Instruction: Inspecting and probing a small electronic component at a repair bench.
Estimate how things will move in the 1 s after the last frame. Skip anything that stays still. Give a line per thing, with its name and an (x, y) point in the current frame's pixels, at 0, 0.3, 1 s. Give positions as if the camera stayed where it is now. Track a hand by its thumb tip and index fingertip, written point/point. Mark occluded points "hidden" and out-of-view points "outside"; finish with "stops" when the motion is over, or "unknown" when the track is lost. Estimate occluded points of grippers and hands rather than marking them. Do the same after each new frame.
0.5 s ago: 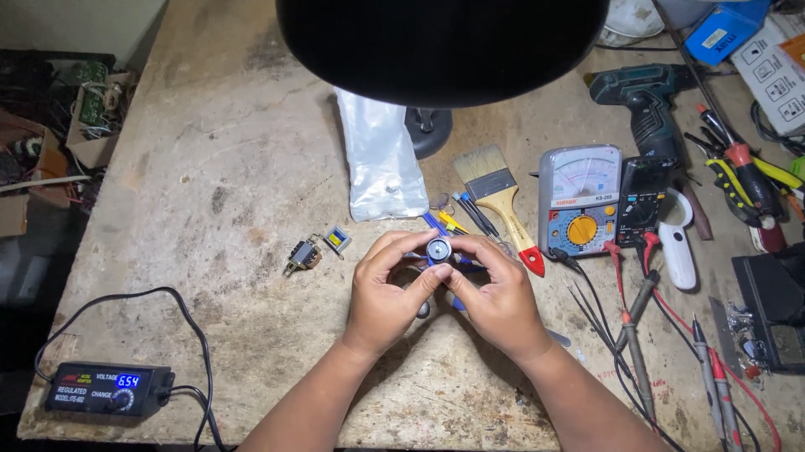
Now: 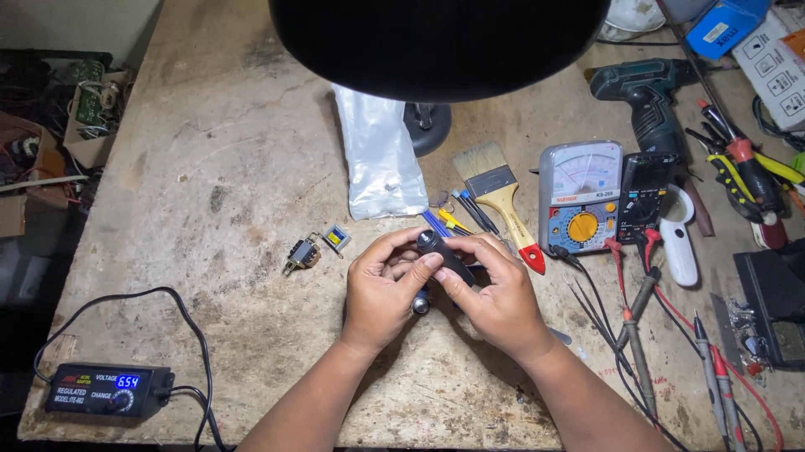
left hand: (437, 254)/(425, 228) (444, 259)/(428, 225) (433, 251)/(445, 224)
right hand: (439, 269)/(444, 241) (438, 271)/(443, 242) (455, 264)/(450, 242)

